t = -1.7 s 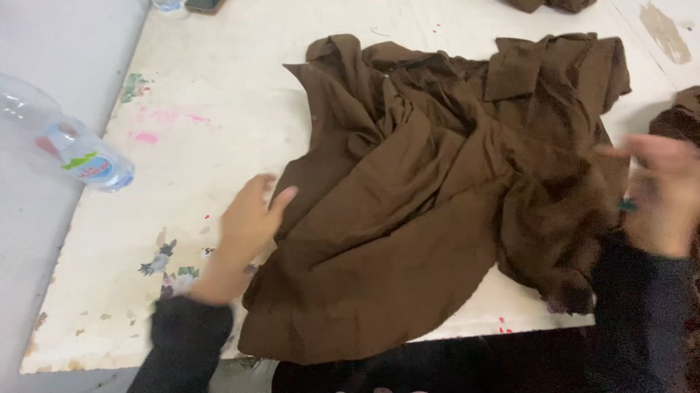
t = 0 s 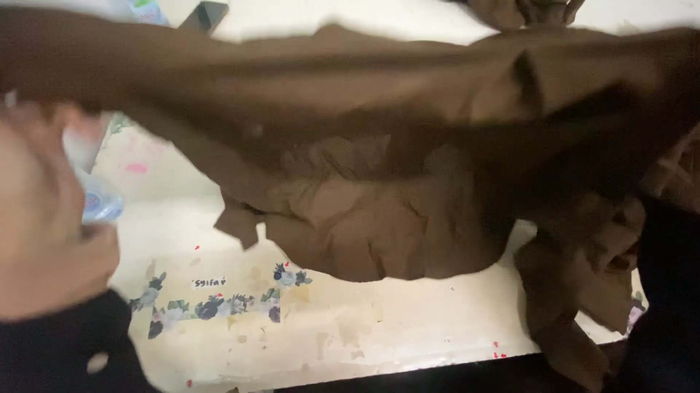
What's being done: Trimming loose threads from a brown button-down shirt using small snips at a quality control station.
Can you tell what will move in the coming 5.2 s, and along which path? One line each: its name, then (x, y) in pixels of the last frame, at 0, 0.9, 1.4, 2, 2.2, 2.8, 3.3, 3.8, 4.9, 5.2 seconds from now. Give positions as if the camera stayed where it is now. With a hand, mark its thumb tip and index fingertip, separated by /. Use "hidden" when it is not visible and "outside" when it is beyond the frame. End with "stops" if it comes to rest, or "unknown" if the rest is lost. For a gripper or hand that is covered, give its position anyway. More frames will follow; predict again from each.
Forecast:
brown button-down shirt: (383, 142) (369, 238) (341, 240) (366, 232) (364, 237) (379, 252) (666, 315) (639, 368) hidden hidden
brown button-down shirt: (525, 13) (525, 13) (525, 13) (525, 13) (525, 13) (525, 13) (525, 13) (525, 13) (379, 213) (337, 210)
small black and teal thread snips: hidden (470, 232) (472, 229) (559, 264) (598, 280) (413, 330) (601, 314) outside (458, 189) (621, 177)
left hand: (74, 189)/(61, 117) (320, 270)/(315, 232) (211, 270)/(213, 260) (292, 319)/(269, 269) (290, 321)/(267, 270) (349, 359)/(353, 340) (348, 284)/(351, 247) (351, 287)/(352, 251) (309, 271)/(314, 250) (193, 211)/(180, 195)
right hand: (674, 140)/(663, 137) (471, 229)/(455, 214) (480, 236)/(455, 212) (538, 255)/(534, 244) (557, 264)/(559, 243) (398, 343)/(365, 290) (621, 310)/(609, 280) outside (450, 187)/(450, 188) (595, 151)/(571, 164)

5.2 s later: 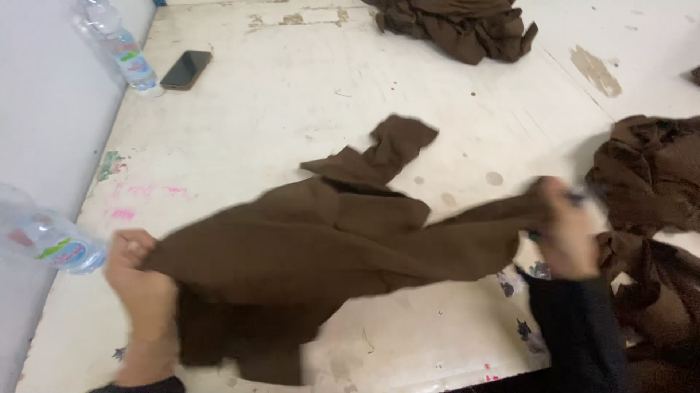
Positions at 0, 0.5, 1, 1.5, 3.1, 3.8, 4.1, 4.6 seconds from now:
brown button-down shirt: (323, 246) (310, 131) (378, 223) (360, 227) hidden (386, 214) (356, 159) (373, 175)
small black and teal thread snips: (575, 200) (507, 210) (456, 217) (413, 223) hidden (414, 252) (343, 164) (427, 186)
left hand: (174, 263)/(160, 249) (49, 128)/(20, 108) (253, 297)/(247, 238) (238, 246)/(219, 236) (189, 137)/(168, 111) (159, 187)/(159, 195) (149, 205)/(132, 204) (347, 289)/(335, 260)

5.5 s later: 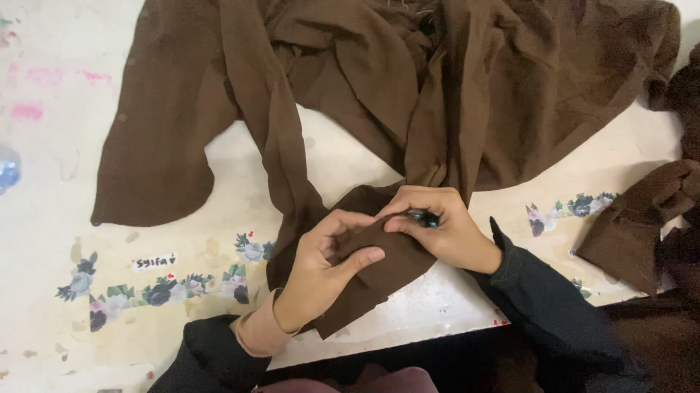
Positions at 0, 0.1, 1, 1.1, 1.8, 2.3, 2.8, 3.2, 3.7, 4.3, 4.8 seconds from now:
brown button-down shirt: (383, 93) (379, 94) (375, 98) (374, 99) stops
small black and teal thread snips: (422, 217) (431, 216) (425, 251) (429, 246) (398, 228) (395, 226) (415, 222) (466, 228) (469, 230) (441, 240) (443, 247)
left hand: (380, 249)/(375, 226) (374, 244)/(370, 237) (381, 249)/(367, 225) (379, 245)/(378, 250) (360, 242)/(359, 248) (367, 245)/(367, 248) (378, 258)/(375, 243) (359, 241)/(372, 220) (368, 263)/(378, 254) stops
right hand: (384, 220)/(377, 219) (389, 219)/(377, 218) (397, 221)/(378, 233) (397, 220)/(382, 236) (388, 239)/(388, 215) (385, 231)/(384, 221) (389, 237)/(395, 200) (430, 229)/(416, 205) (437, 230)/(422, 245) (412, 223)/(395, 220) (401, 249)/(399, 257)

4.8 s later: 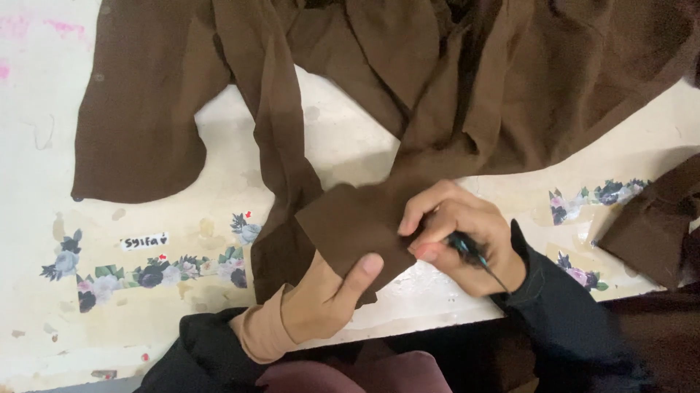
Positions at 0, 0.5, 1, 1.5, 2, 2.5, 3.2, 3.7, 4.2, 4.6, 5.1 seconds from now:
brown button-down shirt: (388, 71) (388, 74) (393, 63) (392, 70) (404, 61) (402, 62) (388, 59) (391, 64) (400, 58) (449, 30) (461, 25)
small black and teal thread snips: (467, 248) (485, 228) (546, 189) (516, 202) (453, 200) (454, 219) (458, 224) (421, 231) (441, 261) (528, 215) (492, 144)
left hand: (374, 261)/(390, 242) (355, 241)/(372, 241) (347, 248)/(365, 224) (360, 252)/(379, 243) (295, 213)/(296, 180) (339, 206)/(339, 177) (351, 246)/(337, 202) (354, 245)/(334, 201) (368, 253)/(365, 219) (427, 236)/(387, 184) (309, 115)/(317, 147)
right hand: (419, 249)/(414, 255) (452, 199)/(449, 209) (510, 180)/(499, 164) (460, 195)/(447, 217) (417, 200)/(411, 200) (398, 200)/(388, 190) (424, 251)/(444, 201) (410, 242)/(413, 223) (432, 229)/(411, 221) (481, 203)/(474, 223) (446, 164)/(466, 101)

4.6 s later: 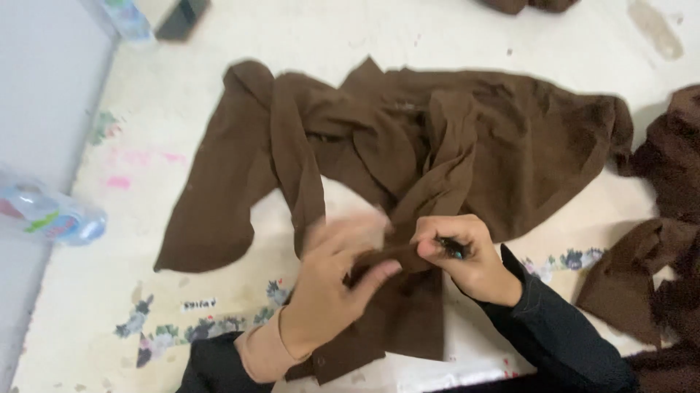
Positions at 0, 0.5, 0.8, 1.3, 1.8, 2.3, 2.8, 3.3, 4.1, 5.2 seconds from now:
brown button-down shirt: (394, 158) (404, 155) (388, 152) (385, 143) (394, 144) (399, 146) (402, 142) (405, 145) (401, 145) (396, 147)
small black and teal thread snips: (452, 248) (439, 216) (467, 195) (448, 224) (438, 234) (440, 242) (445, 253) (447, 210) (455, 227) (404, 240)
left hand: (397, 265)/(372, 235) (328, 198)/(332, 216) (302, 179)/(317, 168) (385, 231)/(388, 187) (376, 230)/(374, 226) (375, 226)/(383, 233) (393, 240)/(389, 250) (383, 236)/(386, 249) (387, 239)/(393, 250) (371, 258)/(364, 267)
right hand: (421, 240)/(427, 259) (412, 228)/(419, 192) (429, 203)/(450, 214) (418, 227)/(420, 239) (403, 236)/(412, 251) (396, 243)/(432, 255) (399, 238)/(400, 231) (434, 227)/(429, 197) (430, 248)/(420, 220) (399, 255)/(396, 233)

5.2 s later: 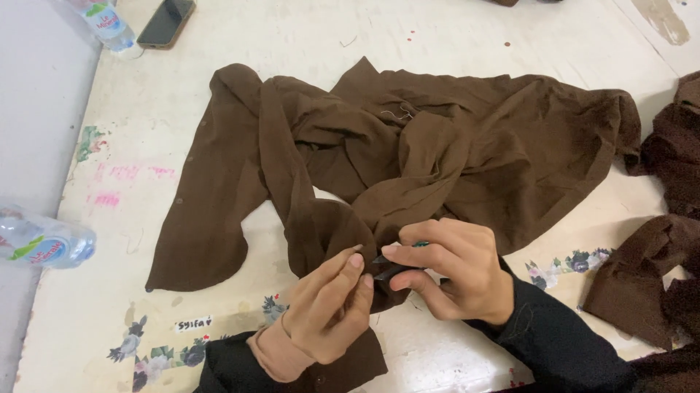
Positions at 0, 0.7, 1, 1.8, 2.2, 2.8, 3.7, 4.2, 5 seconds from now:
small black and teal thread snips: (399, 262) (406, 263) (421, 257) (450, 233) (418, 295) (459, 261) (432, 278) (441, 273) (499, 287)
left hand: (366, 279)/(359, 288) (365, 276)/(359, 287) (371, 264)/(353, 263) (393, 265)/(376, 262) (393, 268)/(387, 266) (393, 281)/(385, 285) (400, 288)/(390, 290) (376, 247)/(368, 243) (405, 258)/(396, 259)
right hand: (394, 278)/(391, 254) (397, 272)/(391, 250) (401, 276)/(401, 240) (406, 236)/(407, 246) (401, 280)/(389, 269) (442, 290)/(441, 247) (422, 290)/(427, 273) (408, 278)/(413, 266) (451, 282)/(448, 260)

